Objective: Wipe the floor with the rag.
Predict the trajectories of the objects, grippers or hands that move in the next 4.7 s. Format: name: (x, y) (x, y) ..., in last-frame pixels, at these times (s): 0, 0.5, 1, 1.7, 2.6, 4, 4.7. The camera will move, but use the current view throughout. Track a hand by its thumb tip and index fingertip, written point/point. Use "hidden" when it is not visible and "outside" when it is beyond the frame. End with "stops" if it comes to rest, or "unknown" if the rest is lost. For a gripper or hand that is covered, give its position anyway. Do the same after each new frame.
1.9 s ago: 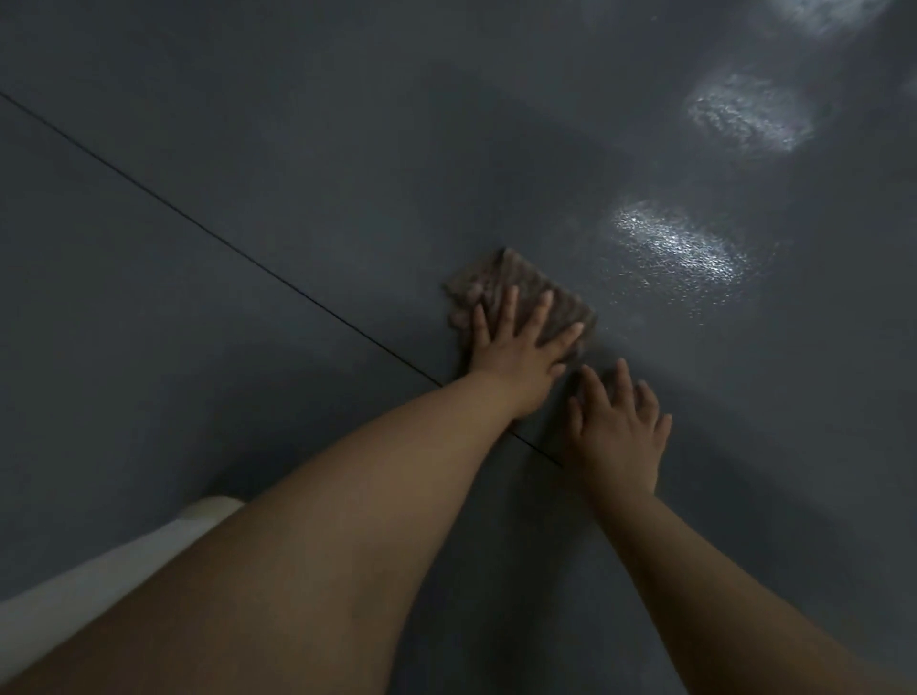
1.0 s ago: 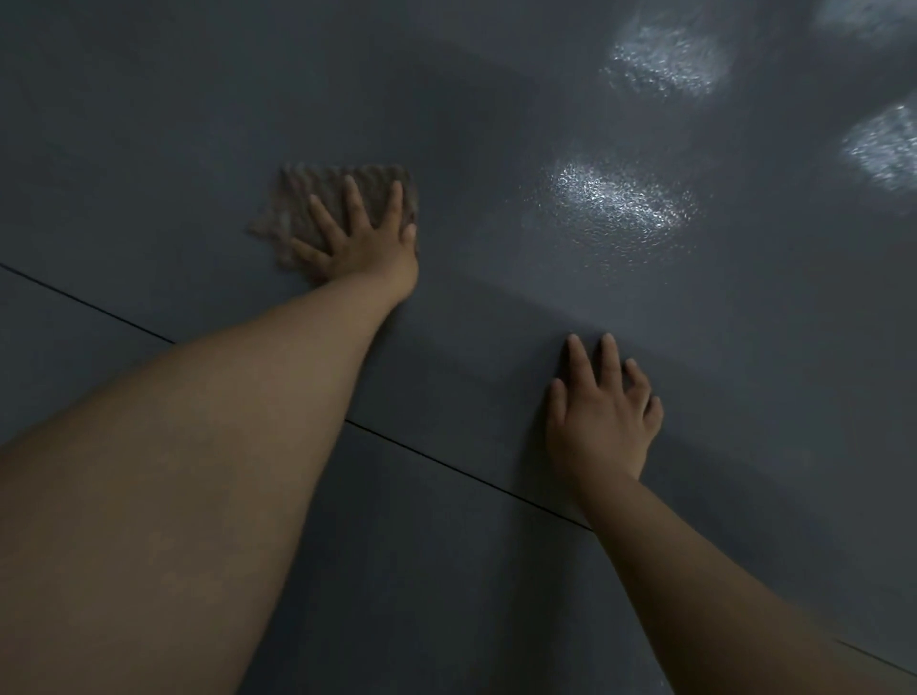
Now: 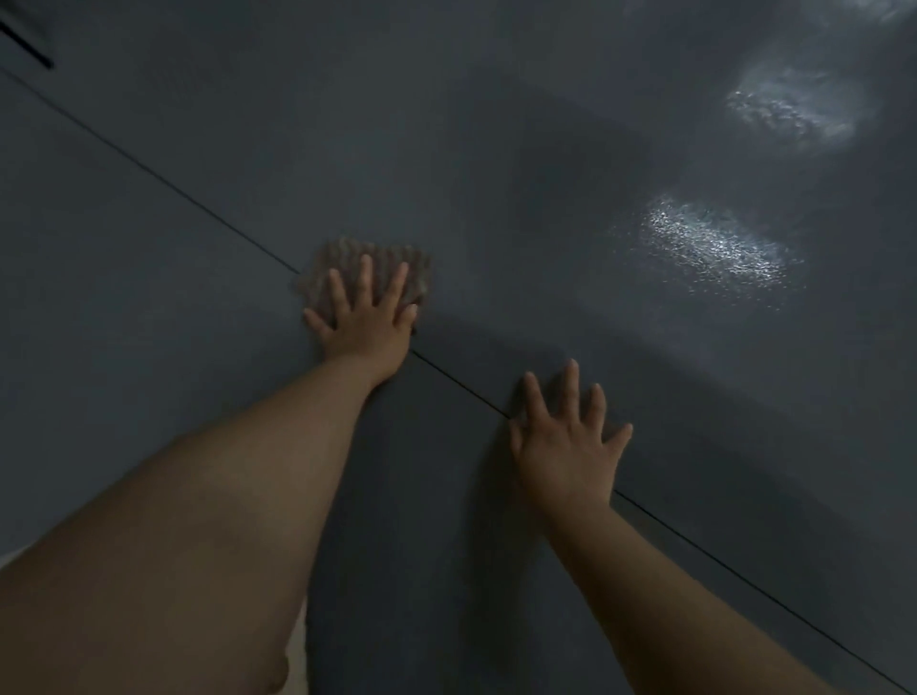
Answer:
brown rag: (365, 282) (422, 364) (423, 338) (447, 473) (434, 519) (578, 591) (596, 414)
left hand: (411, 303)/(399, 260) (481, 410)/(479, 359) (475, 381)/(465, 326) (496, 552)/(494, 498) (485, 595)/(481, 538) (484, 558)/(481, 476) (471, 639)/(476, 489)
right hand: (514, 414)/(531, 365) (521, 429)/(533, 376) (516, 425)/(533, 375) (520, 424)/(532, 375) (530, 422)/(535, 378) (502, 589)/(549, 528) (543, 400)/(582, 355)

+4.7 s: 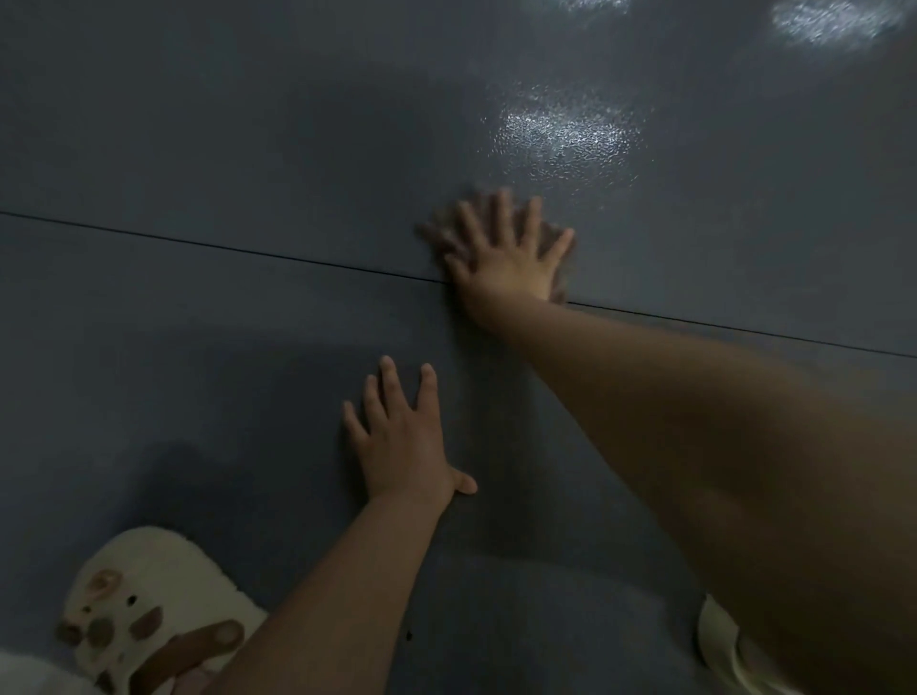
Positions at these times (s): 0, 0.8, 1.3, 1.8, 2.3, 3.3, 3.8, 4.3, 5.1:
brown rag: (499, 244) (657, 297) (571, 369) (539, 429) (641, 401) (741, 509) (637, 392) (856, 414) (773, 303)
left hand: (475, 476)/(422, 354) (478, 478)/(425, 355) (474, 475)/(422, 354) (470, 474)/(422, 357) (530, 504)/(516, 393) (700, 578)/(712, 454) (640, 514)/(585, 398) (632, 518)/(598, 398) (632, 515)/(597, 394)
right hand: (448, 250)/(464, 196) (609, 301)/(644, 263) (556, 402)/(545, 346) (494, 477)/(493, 418) (618, 449)/(621, 386) (746, 618)/(725, 530) (613, 445)/(609, 378) (820, 439)/(841, 395) (725, 326)/(731, 283)

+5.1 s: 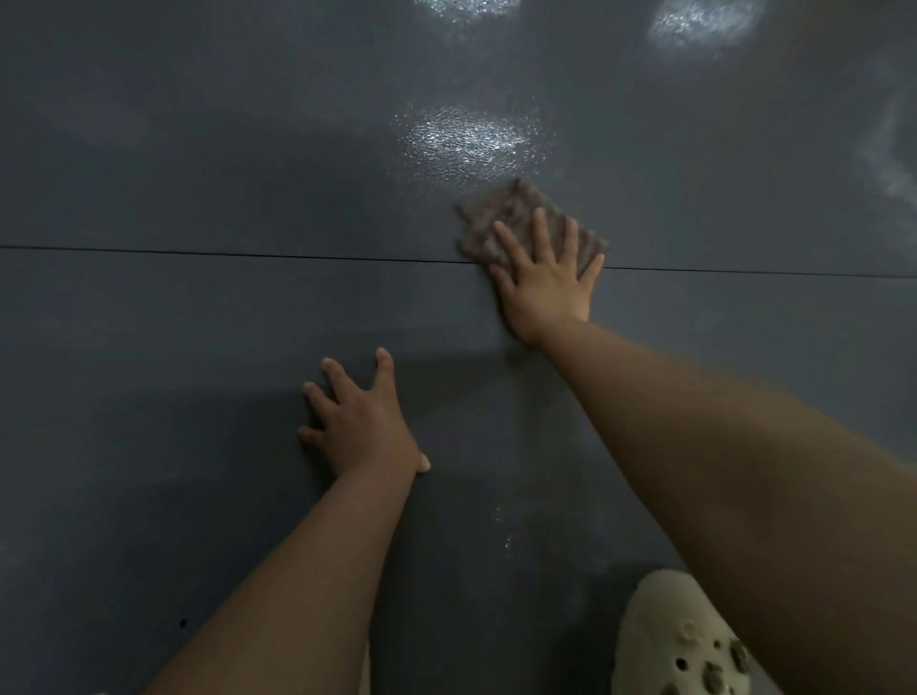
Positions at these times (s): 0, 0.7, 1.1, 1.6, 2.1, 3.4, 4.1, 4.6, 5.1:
brown rag: (530, 234) (493, 380) (678, 356) (730, 429) (835, 350) (846, 464) (766, 452) (527, 411) (542, 406)
left hand: (425, 455)/(377, 342) (423, 458)/(380, 345) (419, 456)/(387, 342) (648, 495)/(667, 404) (668, 527)/(684, 404) (669, 529)/(683, 405) (479, 510)/(450, 400) (473, 509)/(448, 402) (436, 528)/(421, 414)
right hand: (492, 261)/(497, 222) (443, 426)/(453, 374) (643, 383)/(654, 342) (675, 439)/(697, 400) (790, 359)/(804, 325) (787, 475)/(830, 460) (734, 446)/(784, 441) (502, 446)/(500, 395) (507, 439)/(533, 378)

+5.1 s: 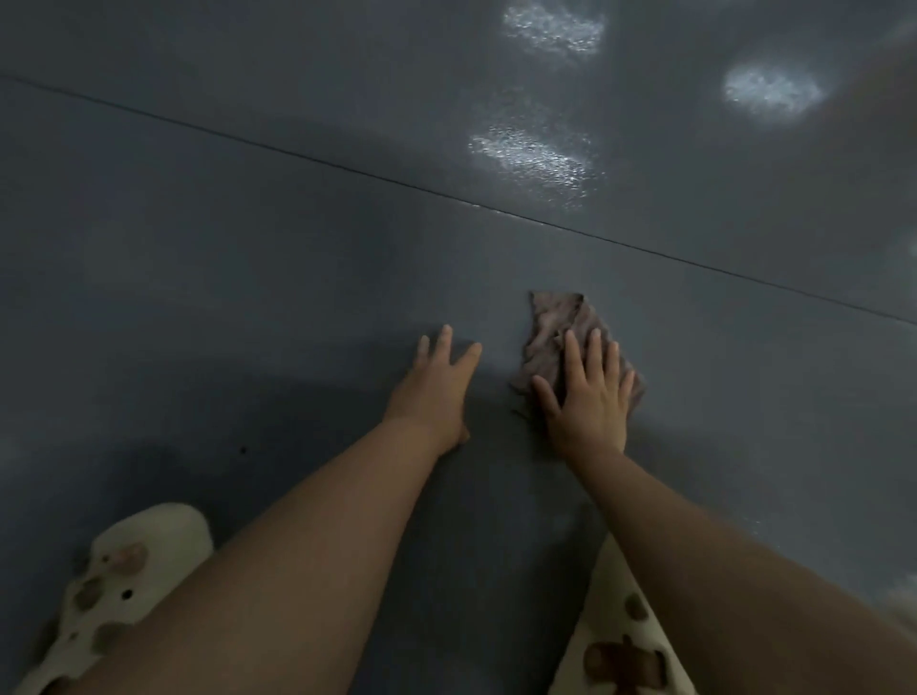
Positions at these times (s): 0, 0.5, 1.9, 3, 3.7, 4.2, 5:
brown rag: (576, 351) (517, 335) (311, 210) outside (117, 362) (137, 406) (40, 379)
left hand: (464, 431)/(471, 334) (347, 439)/(292, 335) (140, 446)/(88, 334) (132, 444)/(84, 336) (124, 449)/(77, 350) (162, 405)/(98, 336) (77, 361)/outside
right hand: (539, 372)/(572, 328) (468, 352)/(505, 312) (304, 236)/(318, 201) outside (72, 428)/(102, 366) (209, 405)/(218, 369) (216, 396)/(225, 334)

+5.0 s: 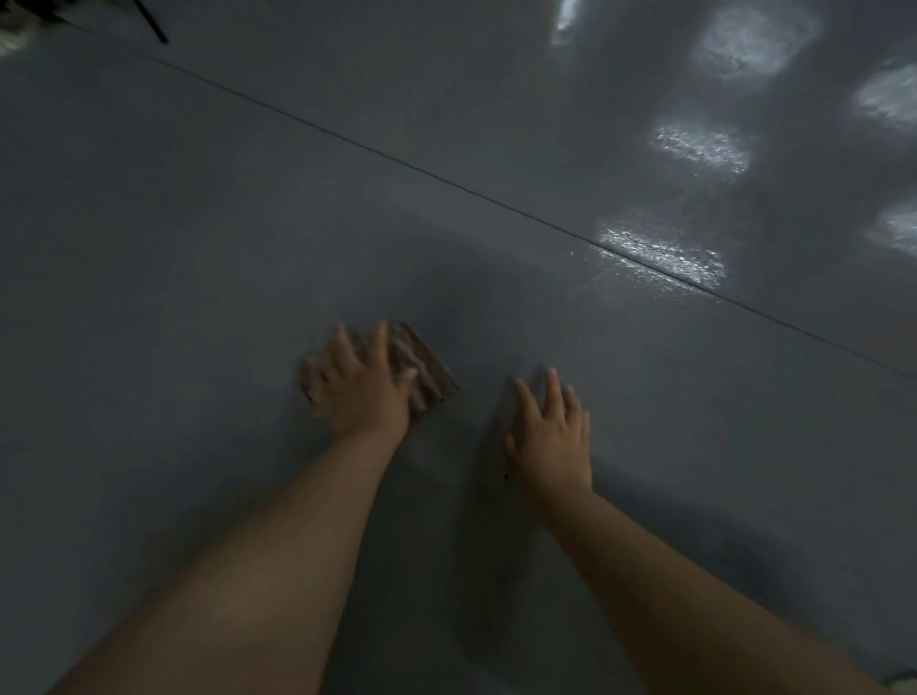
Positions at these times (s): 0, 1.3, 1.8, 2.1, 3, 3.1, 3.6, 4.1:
brown rag: (380, 373) (350, 383) (390, 481) (315, 353) (498, 475) (497, 471) (639, 347) (507, 371)
left hand: (408, 365)/(370, 319) (400, 396)/(384, 355) (465, 509)/(450, 483) (363, 362)/(347, 326) (421, 485)/(439, 391) (410, 508)/(433, 390) (432, 491)/(436, 388) (430, 492)/(432, 392)
right hand: (505, 421)/(518, 370) (489, 433)/(508, 386) (489, 432)/(509, 386) (490, 433)/(509, 386) (495, 500)/(497, 457) (482, 526)/(481, 466) (621, 362)/(636, 324) (516, 411)/(500, 379)

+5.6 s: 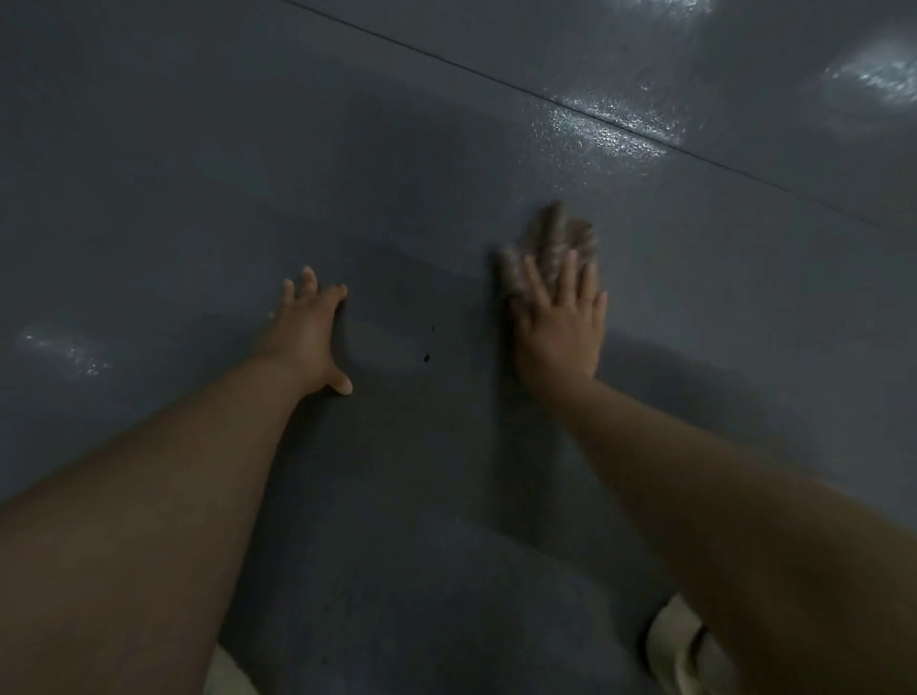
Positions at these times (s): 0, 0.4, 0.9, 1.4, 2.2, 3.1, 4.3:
brown rag: (550, 265) (464, 354) (489, 393) (711, 354) (737, 425) (793, 478) (723, 518)
left hand: (348, 393)/(336, 285) (348, 372)/(354, 281) (460, 417)/(472, 332) (539, 502)/(560, 402) (551, 529)/(559, 407) (552, 530)/(559, 409) (744, 604)/(772, 528)
right hand: (515, 301)/(526, 255) (496, 388)/(484, 356) (460, 458)/(461, 414) (697, 379)/(717, 343) (722, 450)/(758, 418) (774, 499)/(818, 470) (886, 653)/outside

